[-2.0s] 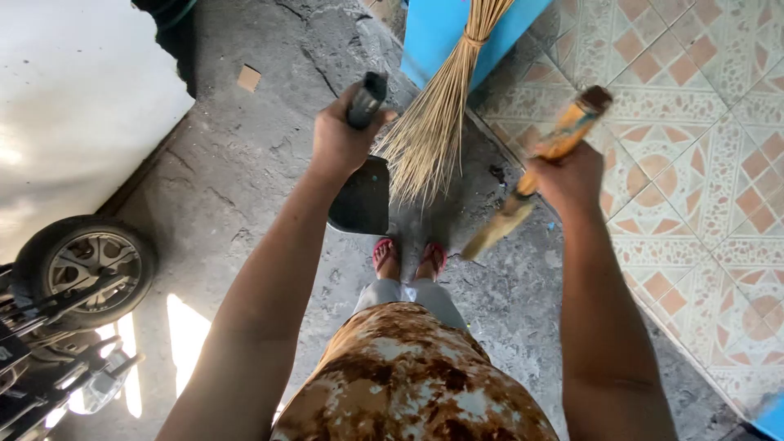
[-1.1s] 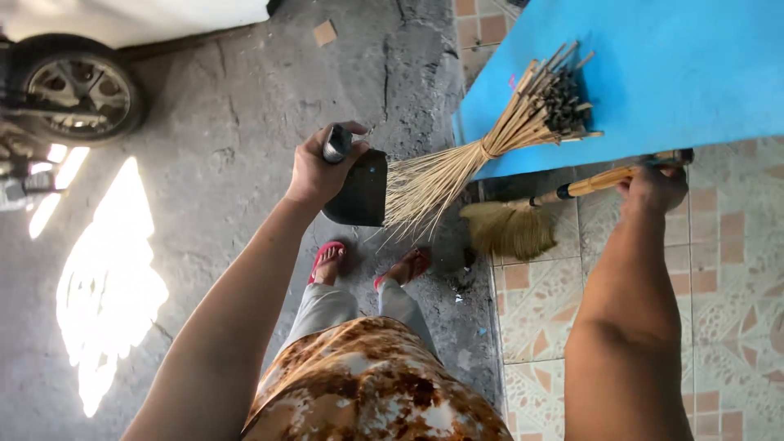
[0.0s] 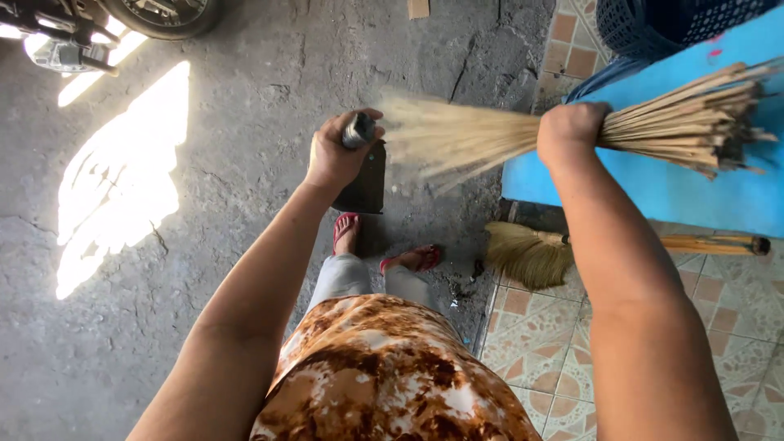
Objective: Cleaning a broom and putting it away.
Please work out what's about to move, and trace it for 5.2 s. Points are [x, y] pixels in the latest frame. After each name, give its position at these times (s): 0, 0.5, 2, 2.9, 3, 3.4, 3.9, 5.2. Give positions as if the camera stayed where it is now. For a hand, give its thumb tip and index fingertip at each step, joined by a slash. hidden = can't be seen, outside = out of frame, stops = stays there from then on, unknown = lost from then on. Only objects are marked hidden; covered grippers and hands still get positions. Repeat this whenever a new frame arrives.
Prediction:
black long-handled dustpan: [363, 172] [317, 128] [334, 86] [322, 135] [320, 138] [325, 176] [331, 191] [344, 182]
bundled stick broom: [557, 132] [517, 129] [499, 23] [443, 78] [451, 50] [438, 90] [419, 96] [432, 61]
square cardboard scrap: [419, 9] [419, 9] hidden hidden [333, 59] [314, 128] [311, 167] [311, 167]
left hand: [382, 133]/[374, 117] [291, 71]/[277, 55] [313, 11]/[299, 7] [289, 112]/[282, 121] [291, 122]/[286, 131] [298, 192]/[289, 198] [301, 218]/[311, 229] outside/[442, 21]
right hand: [556, 129]/[561, 127] [513, 140]/[521, 138] [545, 22]/[553, 6] [470, 72]/[471, 56] [475, 55]/[478, 37] [472, 84]/[469, 66] [452, 95]/[452, 77] [472, 57]/[475, 49]

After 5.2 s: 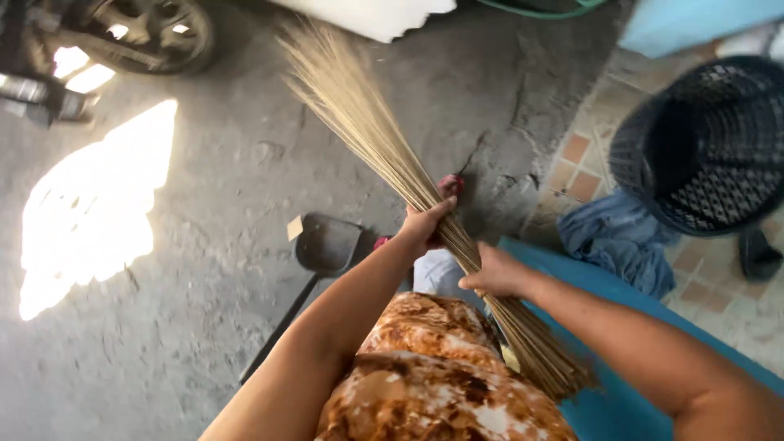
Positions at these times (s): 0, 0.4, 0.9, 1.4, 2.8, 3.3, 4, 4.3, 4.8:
bundled stick broom: [429, 206] [535, 209] [617, 192] [567, 116] outside outside outside outside outside
left hand: [452, 200]/[443, 200] [550, 202]/[536, 216] [551, 139]/[537, 146] [467, 111]/[481, 99] [754, 4]/outside outside outside outside outside
right hand: [461, 283]/[468, 259] [535, 239]/[534, 240] [594, 221]/[597, 229] [557, 125]/[564, 129] outside outside outside outside outside

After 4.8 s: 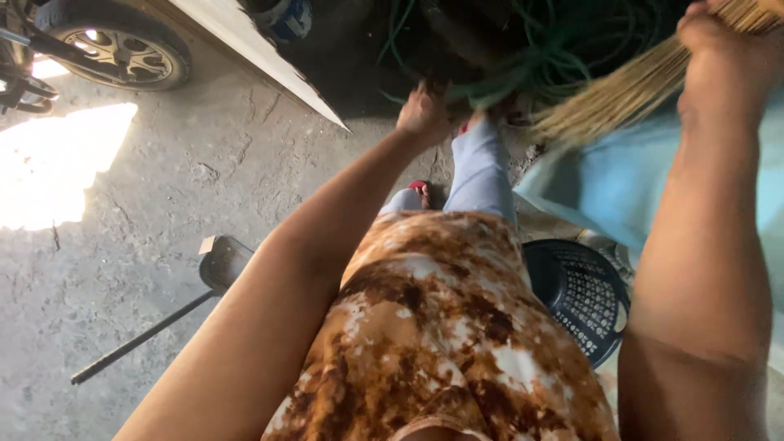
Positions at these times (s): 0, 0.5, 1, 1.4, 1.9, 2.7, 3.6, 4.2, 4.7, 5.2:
bundled stick broom: [674, 61] [680, 105] [618, 150] [583, 206] [569, 249] [562, 242] [571, 259] [547, 246] [572, 250] [579, 259]
left hand: [470, 113]/[447, 77] [447, 129]/[428, 81] [452, 207]/[439, 176] [446, 222]/[436, 192] [424, 234]/[426, 205] [419, 245]/[422, 217] [407, 256]/[412, 227] [481, 254]/[489, 200] [561, 224]/[568, 204] [575, 245]/[592, 231]
right hand: [685, 20]/[714, 5] [668, 89]/[727, 60] [587, 146]/[611, 137] [565, 197]/[586, 188] [539, 233]/[562, 229] [556, 234]/[580, 232] [556, 250]/[579, 248] [526, 243]/[547, 233] [543, 249]/[570, 239] [567, 267]/[593, 265]

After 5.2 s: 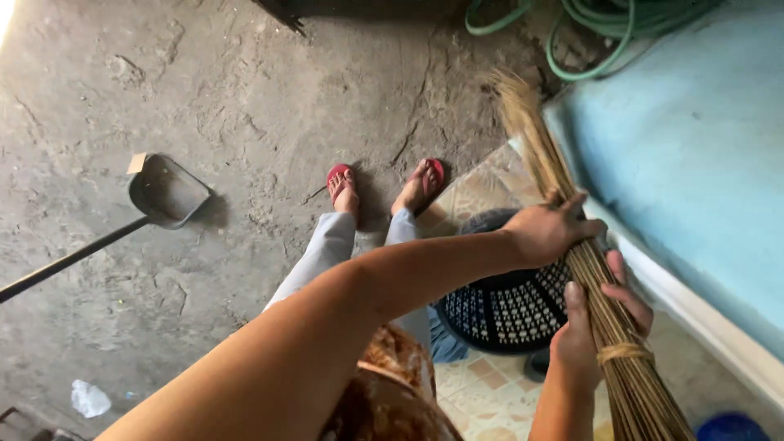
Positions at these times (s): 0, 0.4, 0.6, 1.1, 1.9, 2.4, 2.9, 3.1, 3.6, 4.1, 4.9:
bundled stick broom: [588, 263] [581, 239] [601, 245] [603, 250] [597, 247] [549, 252] [433, 219] [480, 218] [427, 211] [402, 210] outside
oblong cardboard scrap: [524, 85] [524, 85] [524, 85] [524, 85] [472, 84] [419, 96] [378, 106] [353, 110] [301, 117] [257, 138] [257, 138]
left hand: [583, 238]/[610, 222] [565, 211]/[584, 186] [583, 217]/[602, 207] [552, 212]/[572, 192] [580, 223]/[619, 209] [539, 229]/[559, 218] [402, 199]/[415, 178] [463, 196]/[485, 178] [398, 203]/[407, 174] [374, 206]/[381, 182] [494, 79]/outside
right hand: [572, 279]/[611, 287] [576, 262]/[616, 264] [583, 264]/[621, 269] [597, 269]/[642, 261] [575, 268]/[613, 270] [547, 278]/[578, 275] [424, 228]/[442, 214] [462, 239]/[479, 226] [407, 214]/[422, 200] [375, 208]/[389, 193] outside

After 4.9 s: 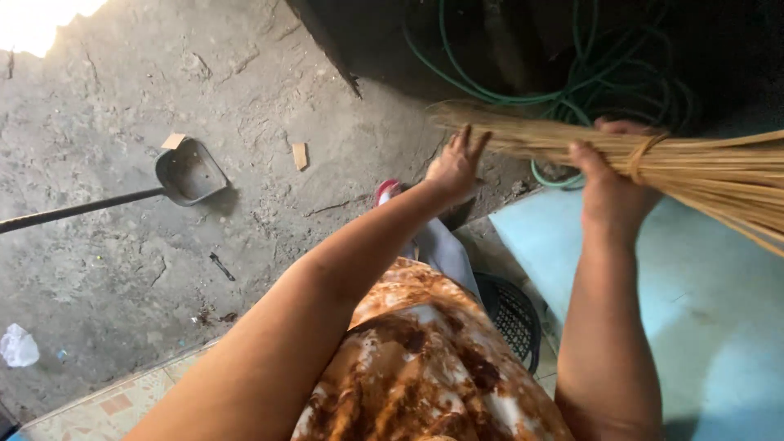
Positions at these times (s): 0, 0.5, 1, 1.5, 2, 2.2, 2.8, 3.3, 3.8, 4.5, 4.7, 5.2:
bundled stick broom: [606, 151] [631, 33] outside outside outside outside outside outside outside [522, 123] [504, 80] [539, 51]
left hand: [487, 183]/[493, 124] [425, 135]/[420, 94] [425, 104]/[417, 78] [432, 96]/[425, 66] [405, 112]/[407, 92] [395, 120]/[394, 93] [413, 123]/[414, 96] [425, 96]/[414, 57] [382, 137]/[369, 98] [456, 160]/[448, 93] [434, 174]/[428, 114] [435, 155]/[425, 102]
right hand: [576, 144]/[614, 128] [595, 28]/outside outside outside outside outside outside outside outside [499, 95]/[510, 72] [480, 84]/[487, 64] [518, 53]/[533, 28]

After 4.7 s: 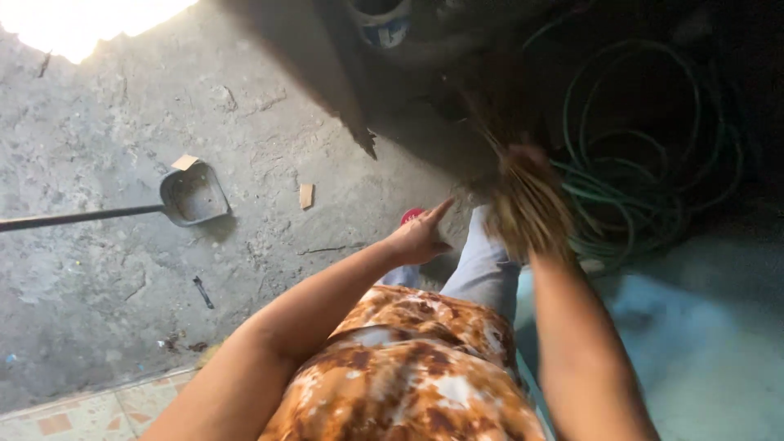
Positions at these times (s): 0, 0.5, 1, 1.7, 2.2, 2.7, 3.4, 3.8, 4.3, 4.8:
bundled stick broom: [521, 178] [557, 164] [572, 172] [537, 226] [488, 243] [490, 242] [487, 259] [495, 260] [495, 259] [499, 228]
left hand: [444, 253]/[447, 197] [447, 233]/[445, 183] [445, 261]/[436, 220] [527, 198]/[532, 201] [442, 215]/[436, 220] [435, 244]/[432, 242] [414, 251]/[408, 245] [421, 245]/[417, 239] stops
right hand: [498, 176]/[507, 160] [537, 160]/[555, 144] [559, 166]/[561, 176] [542, 236]/[526, 237] [482, 263]/[486, 269] [475, 248]/[479, 251] [478, 276]/[485, 279] [489, 273]/[496, 277] [490, 271]/[497, 269] [498, 244]/[504, 238]

